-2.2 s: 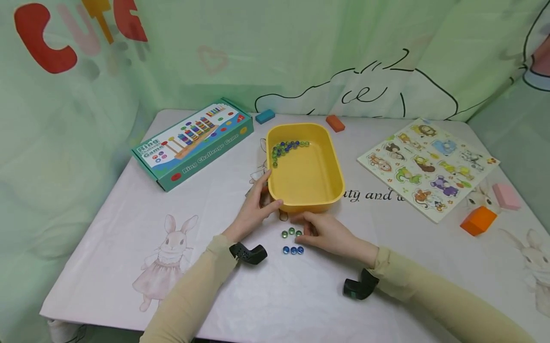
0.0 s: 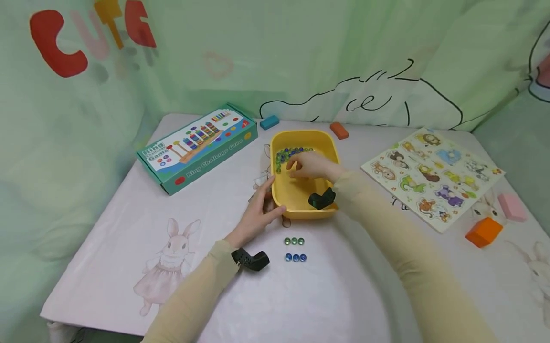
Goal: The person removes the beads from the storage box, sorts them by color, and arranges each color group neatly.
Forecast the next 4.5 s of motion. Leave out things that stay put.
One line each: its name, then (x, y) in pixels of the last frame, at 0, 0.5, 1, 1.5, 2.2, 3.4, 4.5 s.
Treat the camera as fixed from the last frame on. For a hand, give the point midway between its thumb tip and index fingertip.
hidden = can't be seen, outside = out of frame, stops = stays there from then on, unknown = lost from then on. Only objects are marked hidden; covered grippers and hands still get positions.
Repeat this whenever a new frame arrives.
green glass bead: hidden hidden (290, 185) (301, 192) (310, 236) (307, 241) (307, 241)
right hand: (301, 174) (292, 174) (302, 184) (314, 192) (323, 238) (321, 242) (301, 164)

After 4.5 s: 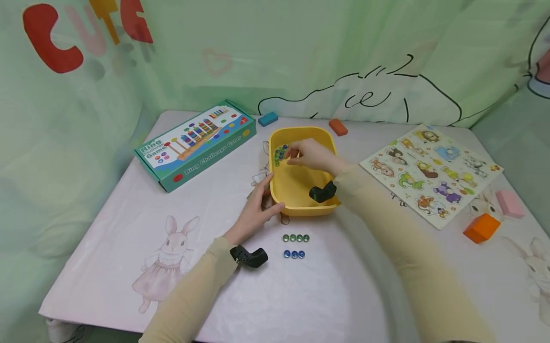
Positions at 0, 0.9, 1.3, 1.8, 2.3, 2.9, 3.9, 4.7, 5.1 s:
green glass bead: hidden hidden (286, 183) (302, 182) (311, 205) (316, 232) (312, 236) stops
right hand: (299, 161) (289, 175) (297, 181) (314, 185) (324, 208) (327, 235) (322, 235) (304, 169) (295, 189)

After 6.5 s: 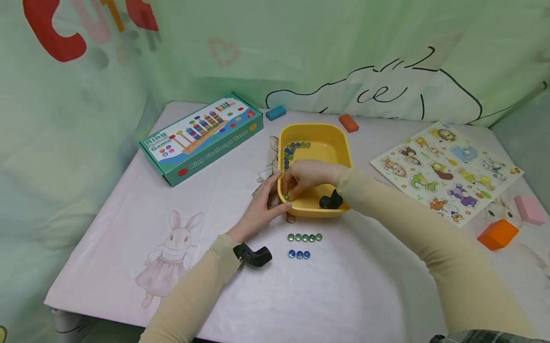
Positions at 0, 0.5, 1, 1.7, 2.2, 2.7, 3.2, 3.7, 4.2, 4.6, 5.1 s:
green glass bead: (287, 197) (292, 192) (297, 186) (329, 217) (339, 239) (330, 237) stops
right hand: (299, 198) (299, 198) (311, 188) (344, 221) (352, 242) (345, 240) (341, 241) (348, 218) (314, 174) (300, 180) (299, 185)

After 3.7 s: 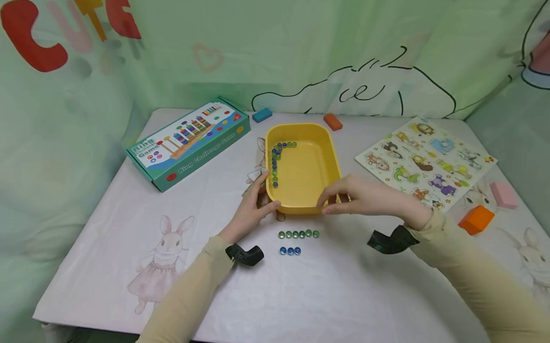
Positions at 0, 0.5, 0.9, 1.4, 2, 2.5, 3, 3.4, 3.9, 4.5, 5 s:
blue glass bead: (275, 184) (275, 184) (275, 184) (275, 184) (277, 184) (282, 179) (304, 209) (306, 241) (306, 249) stops
right hand: (333, 211) (300, 171) (287, 179) (287, 183) (289, 182) (297, 181) (317, 212) (319, 243) (318, 251) (316, 249) (311, 224)

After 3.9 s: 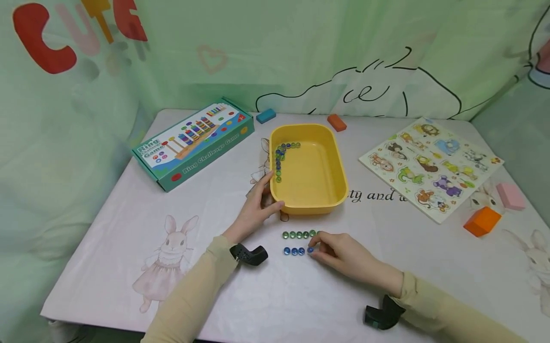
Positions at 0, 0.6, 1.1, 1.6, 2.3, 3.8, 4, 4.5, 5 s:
green glass bead: (278, 179) (278, 179) (278, 179) (278, 179) (278, 179) (305, 186) (311, 195) (329, 223) (329, 234)
right hand: (322, 251) (320, 249) (315, 224) (305, 178) (291, 177) (317, 187) (325, 197) (342, 225) (342, 236)

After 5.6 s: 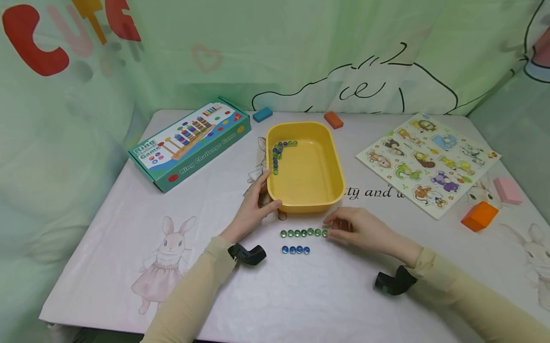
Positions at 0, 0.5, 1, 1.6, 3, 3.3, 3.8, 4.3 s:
green glass bead: (276, 171) (276, 171) (276, 171) (276, 171) (293, 177) (308, 185) (332, 214) (334, 232)
right hand: (337, 230) (318, 216) (302, 172) (291, 169) (306, 180) (321, 187) (345, 217) (347, 234)

